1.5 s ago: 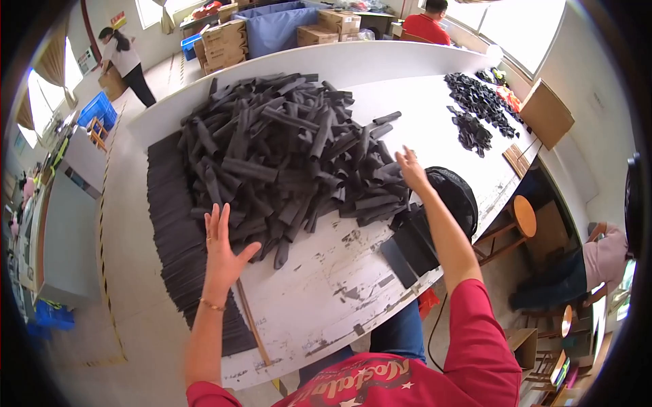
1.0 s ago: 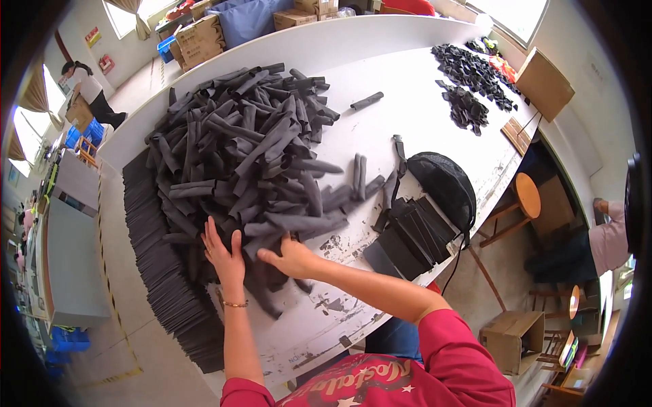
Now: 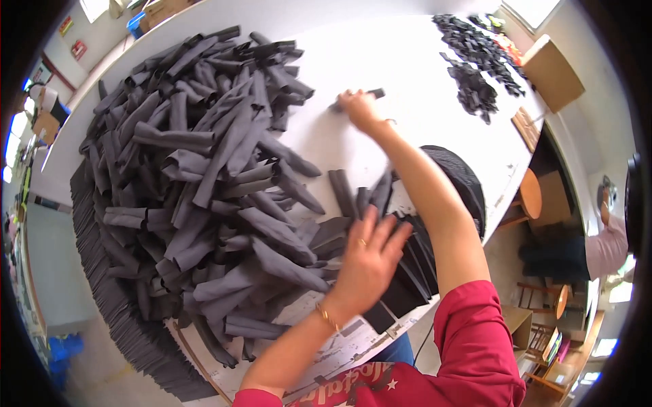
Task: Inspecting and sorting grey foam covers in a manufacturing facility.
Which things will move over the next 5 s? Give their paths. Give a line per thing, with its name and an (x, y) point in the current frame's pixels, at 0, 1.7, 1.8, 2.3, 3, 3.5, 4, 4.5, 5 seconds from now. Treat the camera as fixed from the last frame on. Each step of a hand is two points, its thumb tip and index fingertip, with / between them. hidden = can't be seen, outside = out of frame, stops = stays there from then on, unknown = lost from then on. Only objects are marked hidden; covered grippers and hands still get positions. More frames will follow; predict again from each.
grey foam cover: hidden (294, 365) (298, 364) (286, 355) (280, 352) (275, 350) (274, 355) (281, 353) (279, 349)
flat black rectangular insert: hidden hidden hidden hidden (346, 309) (371, 328) (374, 342) (381, 336) (379, 336)
left hand: (397, 252)/(406, 227) (291, 371)/(297, 361) (295, 367)/(299, 359) (287, 358)/(284, 339) (281, 353)/(280, 339) (277, 351)/(283, 340) (273, 353)/(282, 340) (278, 353)/(284, 338) (280, 348)/(282, 334)
right hand: (349, 108)/(344, 101) (353, 343)/(349, 337) (355, 306)/(356, 297) (342, 311)/(343, 301) (354, 319)/(349, 304) (357, 343)/(353, 333) (360, 357)/(351, 348) (368, 352)/(361, 342) (373, 349)/(368, 337)

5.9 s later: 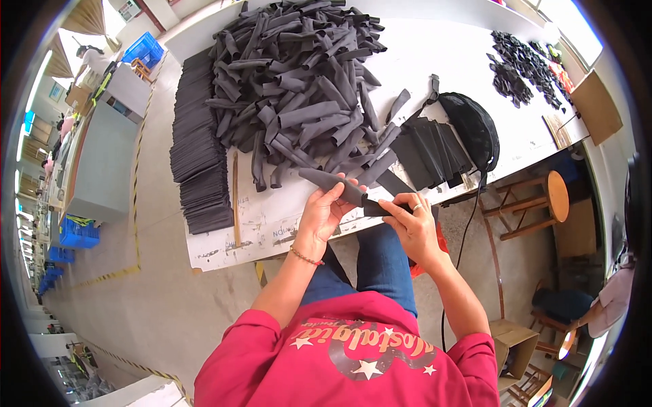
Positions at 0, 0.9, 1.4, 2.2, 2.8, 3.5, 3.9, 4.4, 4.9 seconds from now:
grey foam cover: (333, 186) (310, 187) (302, 187) (324, 196) (321, 194) (344, 199) (333, 202) (335, 203) (343, 214)
flat black rectangular insert: (383, 209) (362, 209) (357, 208) hidden hidden hidden hidden hidden hidden
left hand: (339, 182)/(342, 176) (353, 186)/(362, 178) (341, 184)/(356, 179) (335, 182)/(350, 173) (323, 177)/(343, 166) (311, 180)/(320, 177) (294, 182)/(304, 177) (304, 183)/(314, 174) (296, 197)/(294, 190)
right hand: (389, 221)/(384, 203) (363, 220)/(367, 196) (370, 224)/(372, 209) (371, 213)/(373, 208) (363, 204)/(369, 201) (377, 199)/(378, 199) (358, 205)/(360, 208) (357, 208)/(358, 212) (371, 216)/(373, 217)

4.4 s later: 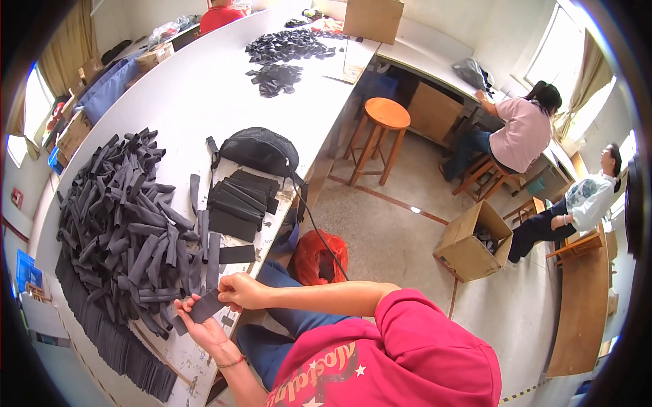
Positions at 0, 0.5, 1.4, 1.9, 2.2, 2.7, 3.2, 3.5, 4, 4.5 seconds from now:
grey foam cover: (202, 309) (220, 308) stops
grey foam cover: hidden hidden (175, 273) (178, 300) (181, 298) (181, 295) (174, 300) (179, 300) stops
flat black rectangular insert: hidden hidden (217, 262) (219, 260) (210, 264) (211, 293) (219, 283) (220, 285) (226, 287) (221, 291)
left hand: (178, 312)/(178, 300) (186, 324)/(182, 320) (170, 278)/(179, 278) (175, 297)/(180, 288) (184, 294)/(185, 285) (193, 295)/(195, 282) (169, 295)/(176, 281) (176, 293)/(184, 288) (188, 297)/(185, 289) (186, 293)/(187, 287)
right hand: (220, 297)/(224, 298) (240, 290)/(244, 288) (232, 272)/(234, 265) (226, 248)/(223, 241) (226, 275)/(222, 269) (212, 304)/(214, 292) (238, 284)/(223, 271) (236, 288)/(224, 276) (239, 296)/(224, 271) (236, 295)/(219, 281)

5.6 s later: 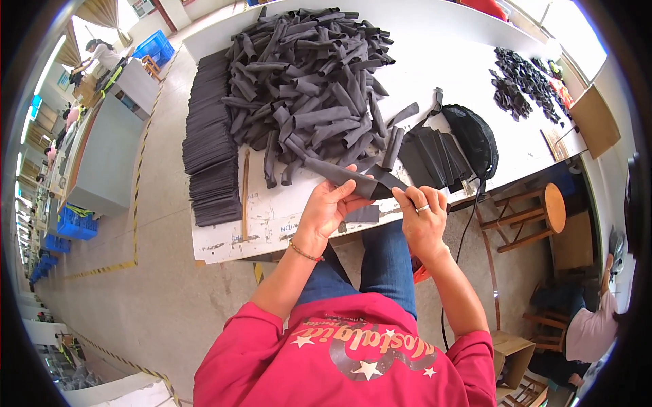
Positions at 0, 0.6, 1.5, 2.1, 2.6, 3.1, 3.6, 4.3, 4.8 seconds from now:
grey foam cover: (341, 177) (324, 178) (333, 187) (329, 189) (328, 190) (334, 190) (337, 187) (347, 195) (348, 202)
flat black rectangular insert: (385, 191) (371, 203) hidden hidden hidden hidden hidden hidden hidden
left hand: (351, 179)/(355, 167) (360, 183)/(360, 166) (339, 173)/(354, 164) (337, 174)/(353, 166) (342, 176)/(359, 168) (333, 173)/(351, 160) (336, 173)/(353, 161) (318, 177)/(327, 170) (321, 181)/(326, 182)
right hand: (405, 206)/(398, 190) (377, 213)/(381, 191) (377, 214)/(381, 208) (377, 211)/(379, 205) (374, 208)/(376, 203) (376, 202)/(381, 202) (371, 198)/(372, 199) (378, 208)/(379, 208) (374, 206)/(379, 214)

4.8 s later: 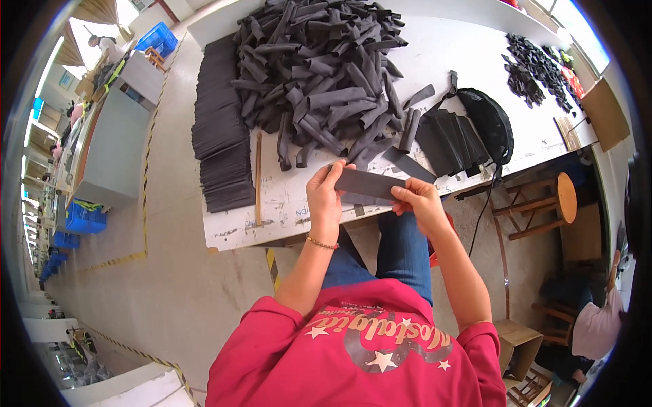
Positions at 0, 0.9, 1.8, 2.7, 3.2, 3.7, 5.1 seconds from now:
grey foam cover: (370, 184) (380, 199) stops
grey foam cover: hidden (390, 148) (385, 138) (381, 155) (379, 160) (279, 169) (261, 197)
flat black rectangular insert: (410, 165) (397, 170) (421, 181) (410, 173) (411, 172) (387, 183) hidden
left hand: (340, 163)/(344, 165) (346, 143)/(344, 141) (356, 147)/(358, 144) (365, 156)/(373, 148) (371, 160)/(379, 154) (373, 154)/(388, 152) (363, 155)/(377, 149)
right hand: (394, 189)/(399, 197) (386, 182)/(391, 177) (415, 196)/(421, 172) (426, 185)/(419, 173) (428, 185)/(421, 172) (395, 199)/(400, 177) (400, 192)/(403, 189)

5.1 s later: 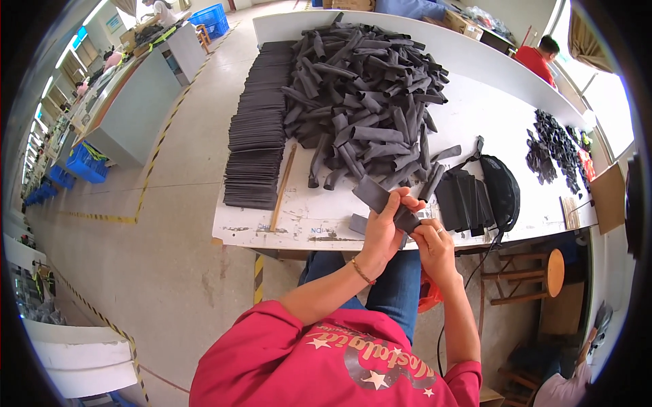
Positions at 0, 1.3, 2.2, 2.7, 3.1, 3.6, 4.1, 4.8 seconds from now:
grey foam cover: (386, 205) (415, 206) (391, 229) (404, 229) stops
grey foam cover: (431, 182) (431, 182) (431, 182) (431, 182) (388, 210) (368, 202) (366, 197) (362, 202)
flat black rectangular insert: hidden hidden hidden hidden hidden (422, 226) (444, 239) (404, 261)
left hand: (392, 193)/(405, 191) (356, 190)/(367, 186) (369, 237)/(373, 214) (385, 226)/(387, 211) (391, 204)/(400, 209) (373, 210)/(378, 193) (376, 204)/(375, 197) (372, 198)/(378, 200)
right hand: (414, 234)/(419, 231) (408, 224)/(416, 223) (396, 235)/(408, 225) (420, 202)/(432, 204) (406, 231)/(406, 228) (421, 246)/(424, 233) (436, 244)/(436, 236) (401, 276)/(417, 261)

